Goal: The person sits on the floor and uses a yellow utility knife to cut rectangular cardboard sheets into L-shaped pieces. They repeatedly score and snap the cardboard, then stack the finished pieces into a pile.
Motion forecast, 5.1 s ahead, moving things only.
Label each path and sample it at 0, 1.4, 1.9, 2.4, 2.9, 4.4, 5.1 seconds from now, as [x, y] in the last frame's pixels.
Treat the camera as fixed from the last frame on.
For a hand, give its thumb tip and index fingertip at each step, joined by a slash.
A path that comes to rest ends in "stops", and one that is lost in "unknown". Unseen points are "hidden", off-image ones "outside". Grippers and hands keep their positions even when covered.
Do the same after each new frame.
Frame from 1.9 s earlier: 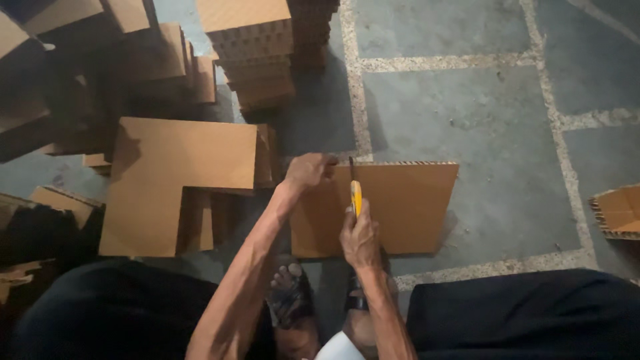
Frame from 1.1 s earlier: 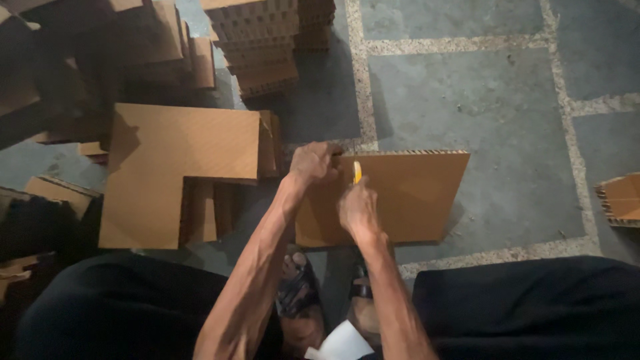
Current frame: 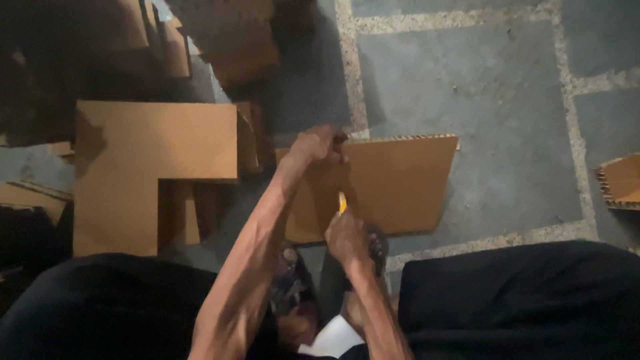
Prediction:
yellow utility knife: [342, 203] [466, 206] [446, 143] [374, 183] [344, 186] [346, 204] [351, 231]
brown honeycomb cardboard piece: [368, 188] [433, 111] [401, 189] [361, 185] [365, 189] [371, 193] [367, 185]
left hand: [345, 157]/[343, 138] [336, 132]/[337, 118] [371, 169]/[359, 115] [308, 167]/[310, 152] [315, 170]/[315, 149] [347, 170]/[342, 148] [341, 164]/[339, 144]
right hand: [336, 214]/[342, 213] [447, 185]/[461, 181] [435, 172]/[446, 144] [365, 193]/[371, 189] [339, 197]/[345, 192] [341, 216]/[349, 216] [352, 235]/[363, 231]

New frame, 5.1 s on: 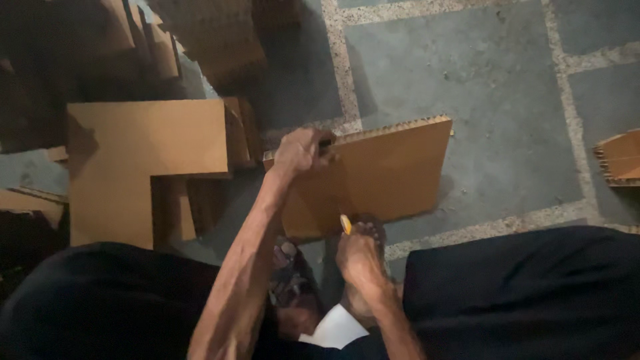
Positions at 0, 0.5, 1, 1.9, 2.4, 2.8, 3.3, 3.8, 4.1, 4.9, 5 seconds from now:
yellow utility knife: [346, 225] [432, 175] [350, 185] [341, 177] [342, 173] [341, 192] [342, 209] [342, 214] [349, 228] [472, 202] [478, 205]
brown honeycomb cardboard piece: [360, 178] [368, 109] [334, 146] [340, 149] [338, 153] [338, 152] [337, 150] [335, 144] [329, 133] [396, 153] [397, 156]
left hand: [333, 158]/[331, 139] [302, 139]/[299, 118] [277, 124]/[281, 138] [279, 126]/[284, 139] [280, 126]/[279, 145] [278, 132]/[283, 146] [280, 130]/[284, 147] [279, 133]/[285, 148] [281, 132]/[280, 141] [392, 164]/[361, 143] [403, 173]/[371, 142]
right hand: [348, 229]/[359, 225] [408, 170]/[420, 170] [344, 188]/[347, 178] [335, 179]/[340, 174] [337, 181]/[349, 171] [335, 206]/[341, 202] [338, 220]/[344, 215] [337, 226]/[342, 227] [347, 235]/[353, 235] [427, 176]/[483, 148] [435, 173]/[468, 154]

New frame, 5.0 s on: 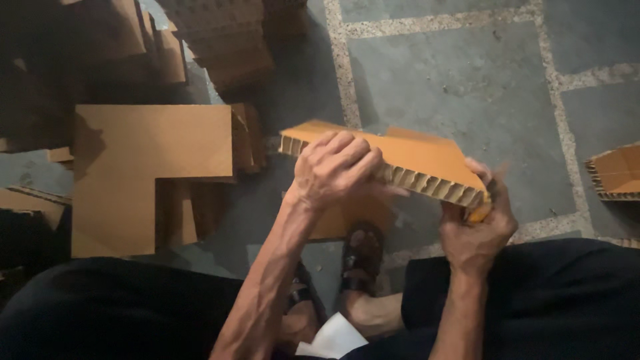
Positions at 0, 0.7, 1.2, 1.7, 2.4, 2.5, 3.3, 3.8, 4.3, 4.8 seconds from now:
yellow utility knife: [479, 211] [447, 239] [416, 232] [416, 219] [368, 201] [355, 196] [280, 143] [260, 122] [334, 185] [392, 235]
brown honeycomb cardboard piece: [400, 162] [421, 171] [390, 172] [375, 173] [204, 119] [142, 144] [152, 165] [152, 173] [193, 166] [281, 133]
L-shaped cardboard piece: [350, 216] [341, 172] [333, 161] [324, 150] [4, 139] outside hidden hidden hidden hidden
stack of L-shaped cardboard pieces: [155, 173] [155, 173] [155, 173] [155, 173] [155, 173] [155, 173] [172, 173] [168, 171] [209, 176] [288, 153]
left hand: [407, 179]/[376, 149] [327, 181]/[328, 171] [346, 178]/[354, 167] [361, 196]/[352, 172] [245, 168]/[230, 156] [177, 151]/[189, 144] [214, 229]/[204, 234] [219, 238]/[213, 241] [214, 223]/[206, 220] [250, 203]/[246, 205]
right hand: [438, 180]/[470, 162] [464, 193]/[463, 201] [421, 190]/[419, 197] [406, 192]/[415, 186] [368, 171]/[369, 149] [343, 173]/[347, 158] [263, 118]/[259, 113] [236, 95]/[227, 88] [328, 167]/[323, 155] [374, 195]/[371, 196]

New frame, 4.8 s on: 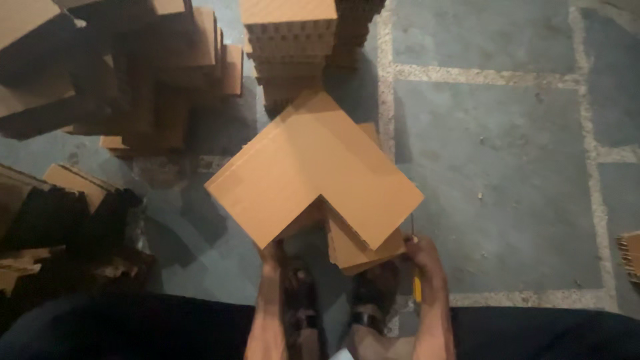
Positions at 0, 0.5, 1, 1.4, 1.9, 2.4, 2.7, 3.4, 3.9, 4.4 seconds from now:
yellow utility knife: [417, 285] [424, 288] [437, 293] stops
brown honeycomb cardboard piece: [318, 163] [335, 148] [333, 156] [353, 178] [354, 178] [364, 184] [361, 185] [358, 180] stops
stack of L-shaped cardboard pieces: [328, 188] [343, 180] [343, 180] [350, 191] [346, 191] [355, 195] [353, 196] [348, 193] stops
left hand: [277, 228]/[271, 228] [255, 197]/[274, 203] [328, 236]/[311, 228] [352, 243]/[360, 228] [252, 156]/[290, 148] [269, 165]/[286, 142] [264, 160]/[295, 153] [265, 141]/[297, 139] [263, 138]/[291, 137] [263, 156]/[271, 148]
right hand: [401, 239]/[397, 240] [424, 244]/[442, 247] [418, 190]/[423, 177] [417, 236]/[431, 227] [421, 140]/[386, 135] [417, 148]/[386, 143] [416, 147]/[383, 144] [430, 141]/[383, 138] [434, 143]/[385, 137] [450, 158]/[408, 141]

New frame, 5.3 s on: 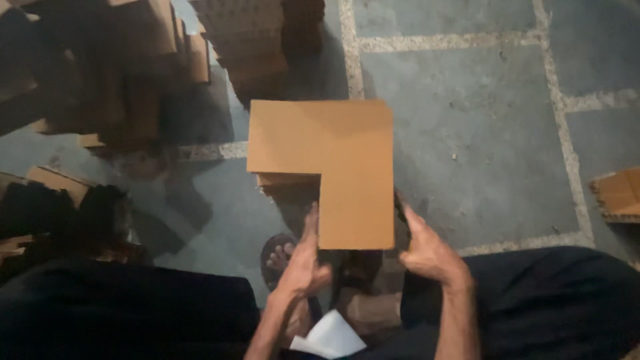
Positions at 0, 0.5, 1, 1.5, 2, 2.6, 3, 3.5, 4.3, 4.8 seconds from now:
brown honeycomb cardboard piece: [332, 158] [330, 145] [327, 140] [328, 141] [330, 143] [331, 133] [328, 128] [335, 136] [336, 136] [335, 130]
stack of L-shaped cardboard pieces: [325, 170] [325, 158] [322, 155] [323, 156] [323, 157] [322, 147] [320, 142] [328, 151] [331, 151] [332, 145]
left hand: [323, 256]/[309, 204] [341, 234]/[321, 194] [338, 228]/[329, 205] [341, 228]/[331, 220] [332, 231]/[326, 220] [321, 227]/[316, 206] [331, 224]/[329, 196] [327, 227]/[327, 202] [339, 229]/[317, 178] [335, 213]/[320, 173]
right hand: [404, 243]/[404, 200] [395, 218]/[398, 191] [380, 214]/[384, 201] [366, 215]/[372, 200] [362, 215]/[364, 200] [355, 228]/[358, 213] [357, 222]/[361, 206] [360, 229]/[368, 209] [359, 222]/[384, 199] [369, 214]/[394, 177]

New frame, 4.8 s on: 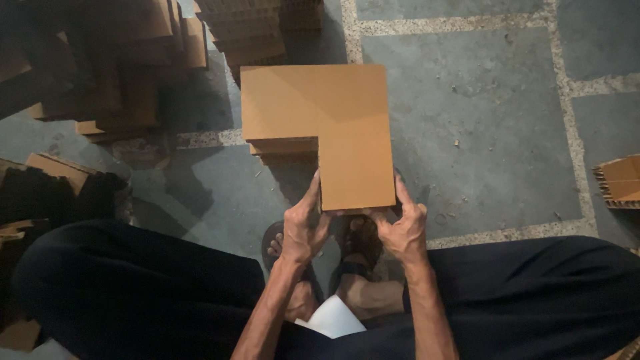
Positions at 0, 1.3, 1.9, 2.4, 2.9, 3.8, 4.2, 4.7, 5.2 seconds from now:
brown honeycomb cardboard piece: [328, 122] [321, 109] [331, 104] [339, 109] [285, 100] hidden hidden hidden hidden
stack of L-shaped cardboard pieces: [321, 136] [310, 112] [310, 112] [310, 112] [310, 112] [310, 112] [319, 122] stops
L-shaped cardboard piece: hidden outside outside outside [365, 97] [339, 99] [340, 101] [342, 103] [342, 108]
left hand: [331, 206]/[315, 165] [228, 103]/[228, 91] outside outside outside/[297, 10] [321, 209]/[306, 158] [332, 215]/[318, 172] [342, 217]/[313, 173] [337, 214]/[331, 175]
right hand: [364, 206]/[389, 170] [416, 196]/[428, 176] [345, 182]/[390, 146] [365, 179]/[408, 147] [416, 171]/[432, 130] [376, 169]/[413, 125] [364, 207]/[388, 187] [365, 211]/[417, 166] [369, 204]/[394, 179]

